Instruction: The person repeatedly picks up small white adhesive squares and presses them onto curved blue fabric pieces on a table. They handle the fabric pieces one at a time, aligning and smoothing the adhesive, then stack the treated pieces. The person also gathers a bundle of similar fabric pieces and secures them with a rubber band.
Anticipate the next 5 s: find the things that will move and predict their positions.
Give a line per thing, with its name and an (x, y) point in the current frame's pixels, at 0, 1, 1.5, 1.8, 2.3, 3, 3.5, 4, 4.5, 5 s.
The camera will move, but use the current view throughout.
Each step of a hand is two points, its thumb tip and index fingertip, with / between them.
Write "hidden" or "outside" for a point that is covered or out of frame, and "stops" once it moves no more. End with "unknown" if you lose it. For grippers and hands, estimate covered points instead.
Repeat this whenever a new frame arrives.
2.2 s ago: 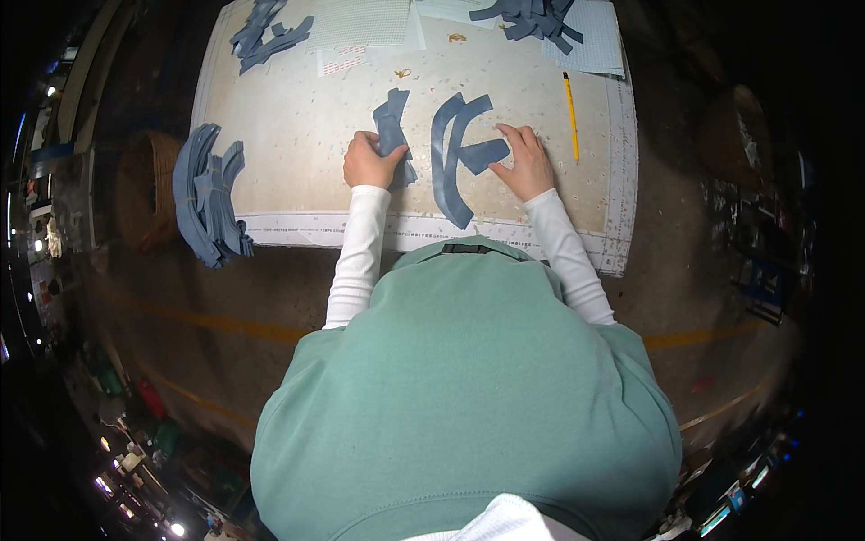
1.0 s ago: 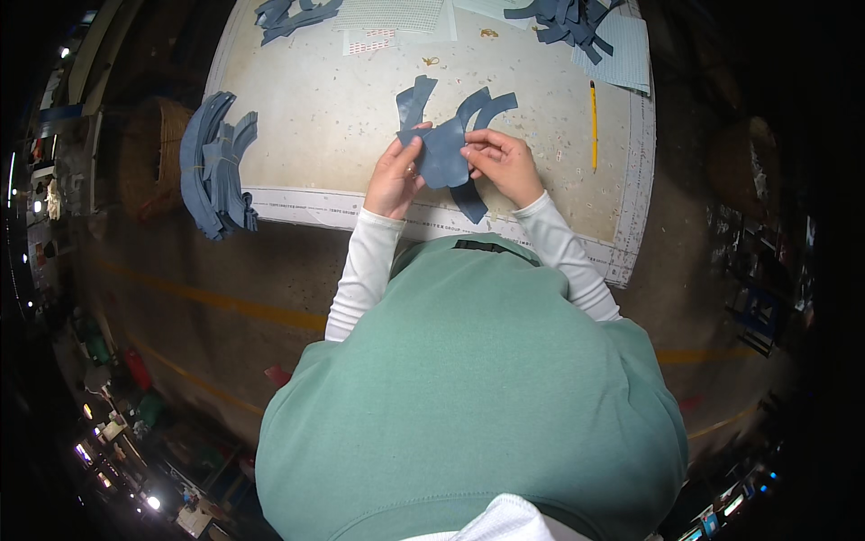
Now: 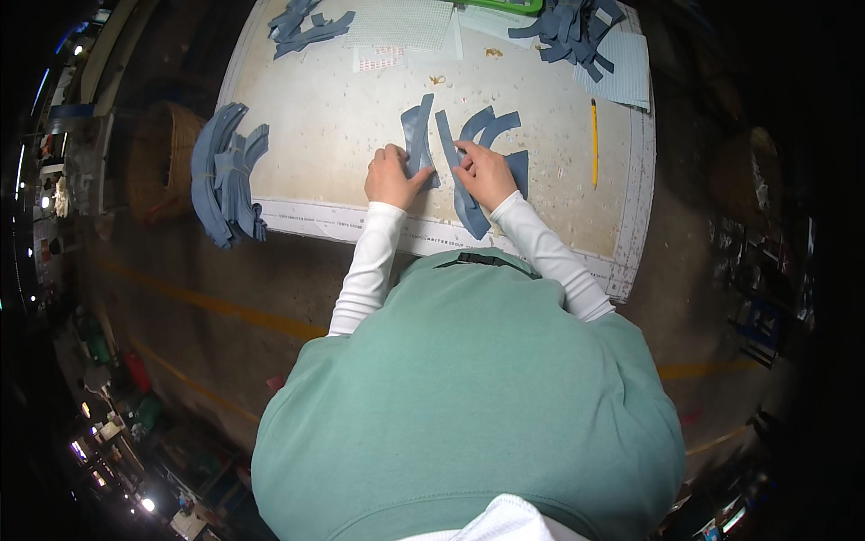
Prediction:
stack of blue fabric pieces: (418, 146) (452, 136) (452, 136) (452, 136) (429, 142) (477, 184) (472, 190) (488, 197) (493, 198) (484, 190)
narrow blue fabric strip: (447, 142) (533, 150) (557, 186) (522, 196) (524, 211) (524, 211) (510, 205) (495, 177) (485, 193) (450, 192)
narrow blue fabric strip: (422, 128) (455, 166) (521, 204) (521, 204) (521, 204) (521, 204) (512, 204) (498, 177) (487, 191) (467, 197)
left hand: (428, 166)/(405, 163) (446, 171)/(442, 166) (482, 127)/(475, 113) (403, 142)/(389, 140) (422, 168)/(407, 161) (424, 133)/(469, 128) (438, 163)/(457, 160) (455, 176)/(471, 175) (461, 185)/(467, 183) (422, 168)/(449, 172)
right hand: (454, 172)/(457, 147) (526, 141)/(525, 142) (550, 175)/(548, 158) (524, 174)/(523, 160) (505, 158)/(499, 143) (508, 142)/(510, 137) (499, 175)/(510, 155) (492, 199)/(504, 180) (484, 194)/(494, 187) (468, 177)/(471, 165)

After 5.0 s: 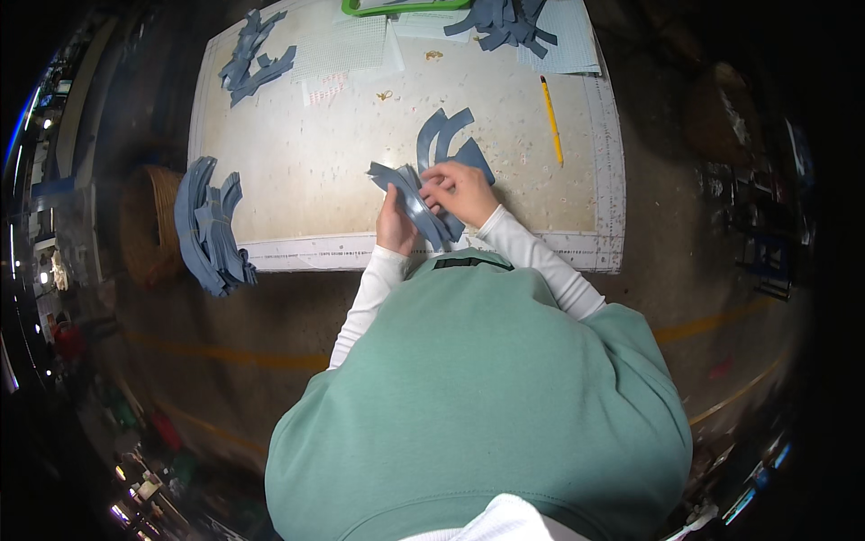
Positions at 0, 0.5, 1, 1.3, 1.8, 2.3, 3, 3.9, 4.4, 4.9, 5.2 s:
stack of blue fabric pieces: (415, 203) (403, 202) (399, 206) (384, 194) (362, 204) (365, 209) (362, 216) (338, 181) (354, 179) (369, 184) (375, 174)
small wide blue fabric piece: (473, 158) (439, 176) (402, 196) (395, 190) (369, 192) (371, 196) hidden hidden hidden hidden hidden
long curved blue fabric strip: (424, 142) (424, 142) (424, 142) (424, 142) (403, 176) (395, 183) (370, 213) (339, 188) (358, 185) hidden hidden
long curved blue fabric strip: (443, 141) (443, 141) (443, 141) (430, 167) (418, 172) (406, 180) (384, 209) (356, 179) (371, 178) hidden hidden
left hand: (388, 184)/(415, 182) (403, 196)/(411, 191) (373, 183)/(404, 180) (380, 180)/(396, 179) (373, 191)/(386, 187) (376, 199)/(389, 191) (366, 182)/(394, 176) (335, 151)/(377, 133) (348, 151)/(381, 133) (374, 148)/(403, 145) (381, 155)/(404, 152)
right hand: (432, 184)/(433, 171) (458, 191)/(464, 162) (418, 204)/(429, 199) (440, 194)/(447, 173) (438, 198)/(438, 177) (432, 204)/(431, 179) (422, 208)/(397, 172) (447, 210)/(439, 208) (447, 208)/(434, 205) (411, 173)/(395, 174) (414, 134)/(397, 143)

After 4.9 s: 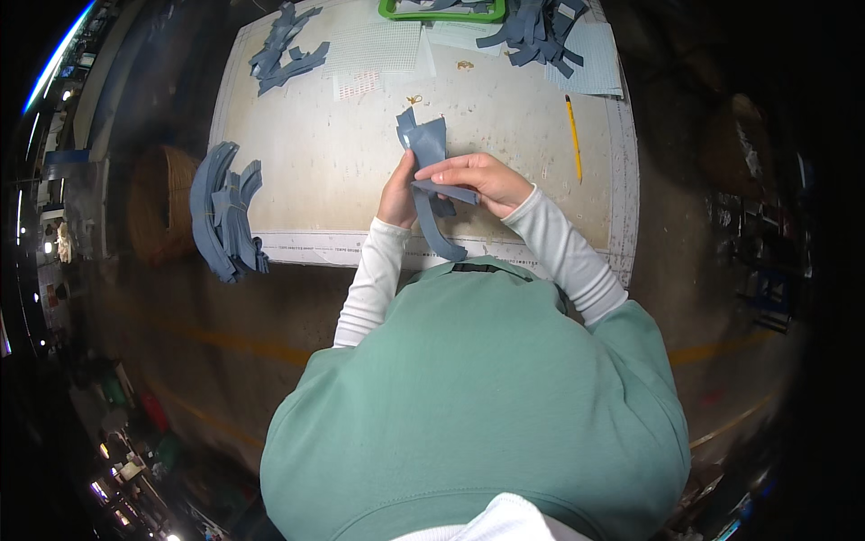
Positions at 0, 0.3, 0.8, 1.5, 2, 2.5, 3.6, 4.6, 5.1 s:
stack of blue fabric pieces: (428, 169) (425, 171) (397, 181) (415, 148) (423, 136) (437, 192) (426, 139) (465, 154) (523, 17)
yellow rubber band: (414, 100) (414, 100) (412, 101) (434, 125) (450, 132) (427, 187) (458, 142) (460, 136) hidden
left hand: (402, 149)/(429, 149) (408, 156)/(429, 156) (383, 164)/(397, 161) (407, 144)/(419, 146) (429, 142)/(434, 136) (437, 173)/(443, 177) (418, 141)/(428, 146) (451, 146)/(459, 141) (411, 154)/(415, 147)
right hand: (439, 176)/(422, 176) (441, 140)/(424, 147) (423, 100)/(425, 96) (444, 132)/(444, 120) (453, 134)/(440, 133) (444, 180)/(434, 179) (516, 135)/(482, 129) (474, 167)/(464, 164) (498, 39)/(508, 23)

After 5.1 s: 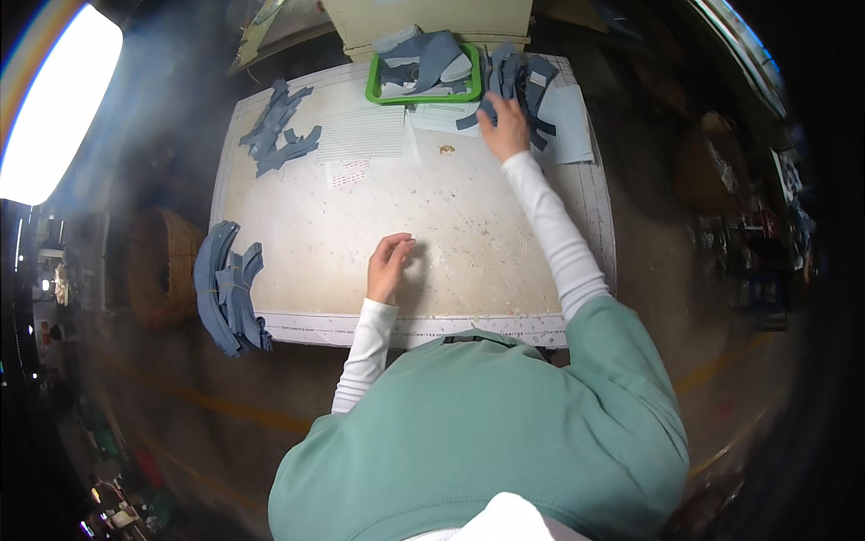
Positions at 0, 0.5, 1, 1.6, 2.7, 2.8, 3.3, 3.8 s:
pile of blue fabric bundles: (274, 126) (274, 126) (281, 119) (289, 222) (323, 273) stops
bundle of curved blue fabric pieces: hidden hidden hidden hidden (400, 258) (407, 259) (317, 246) (422, 265)
left hand: (401, 241)/(404, 233) (308, 192)/(288, 142) (294, 145)/(265, 118) (308, 244)/(283, 225) (388, 235)/(409, 228) (398, 236)/(415, 232) (290, 222)/(299, 215) (389, 259)/(392, 256)
right hand: (475, 121)/(484, 103) (446, 202)/(442, 180) (446, 205)/(442, 183) (445, 200)/(442, 179) (418, 282)/(416, 258) (422, 282)/(420, 259) (445, 323)/(452, 314) (462, 226)/(463, 207)

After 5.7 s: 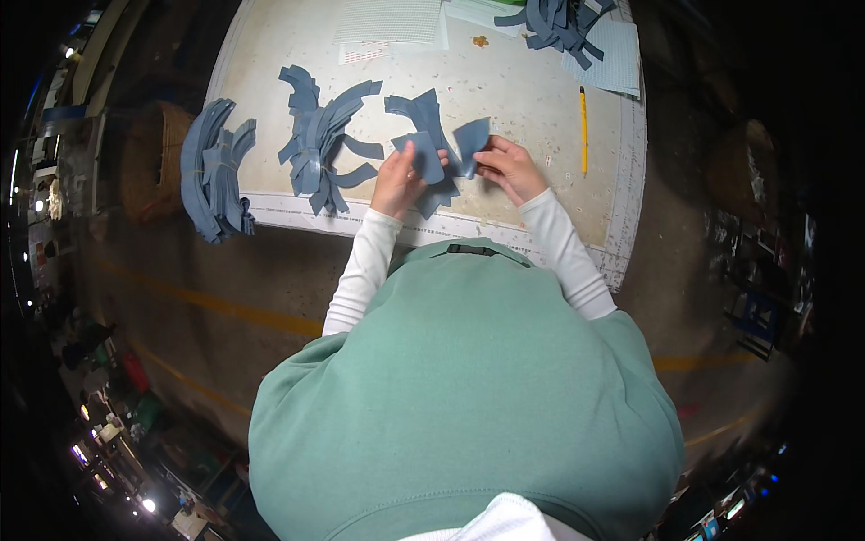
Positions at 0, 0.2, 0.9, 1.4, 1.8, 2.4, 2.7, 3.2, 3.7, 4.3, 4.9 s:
small wide blue fabric piece: (422, 154) (405, 152) (351, 167) (363, 155) (375, 160) (384, 150) (368, 152) (390, 128) (418, 133) (423, 135) (411, 129)
flared blue fabric piece: (470, 141) (433, 145) (372, 158) (388, 150) (385, 156) (403, 142) (390, 145) (423, 124) (441, 125) stops
flared blue fabric piece: hidden hidden (423, 114) (422, 114) (434, 111) (447, 110) (460, 121) (526, 112) (482, 146) (487, 145) (525, 141)
left hand: (408, 145)/(425, 143) (423, 160)/(417, 152) (368, 159)/(378, 146) (383, 155)/(396, 142) (390, 157)/(397, 146) (409, 147)/(411, 138) (387, 151)/(393, 136) (420, 138)/(429, 117) (444, 147)/(453, 135) (450, 149)/(455, 132) (452, 146)/(459, 123)
right hand: (479, 158)/(475, 144) (446, 158)/(443, 142) (434, 146)/(448, 112) (429, 139)/(438, 111) (442, 124)/(434, 101) (451, 150)/(432, 126) (461, 151)/(442, 137) (525, 125)/(534, 119) (488, 135)/(490, 112) (501, 138)/(499, 110) (518, 130)/(514, 111)

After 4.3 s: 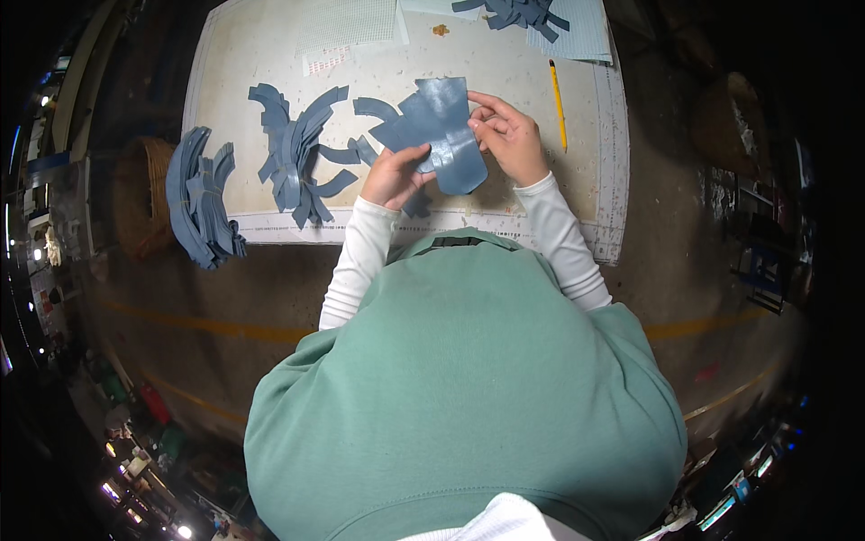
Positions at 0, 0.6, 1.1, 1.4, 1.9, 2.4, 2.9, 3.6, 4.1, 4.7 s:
small wide blue fabric piece: (393, 134) (379, 130) (375, 130) (371, 129) (379, 145) (384, 142) (449, 125) (380, 116) (381, 119) (384, 133)
flared blue fabric piece: (412, 122) (414, 126) (413, 123) (409, 119) (407, 115) (406, 111) (405, 118) (468, 102) (464, 100) (428, 132)
flared blue fabric piece: (451, 135) (488, 125) (468, 160) stops
left hand: (422, 144)/(425, 126) (422, 141)/(427, 117) (427, 140)/(424, 130) (424, 137)/(419, 122) (413, 122)/(423, 119) (415, 120)/(423, 114) (445, 138)/(440, 125) (406, 107)/(422, 100) (408, 114)/(424, 110) (424, 140)/(420, 136)
right hand: (472, 125)/(466, 97) (487, 114)/(480, 95) (447, 124)/(455, 129) (443, 118)/(449, 124) (454, 100)/(462, 106) (458, 106)/(465, 107) (459, 115)/(455, 124) (496, 99)/(485, 108) (478, 94)/(474, 99) (459, 128)/(473, 110)

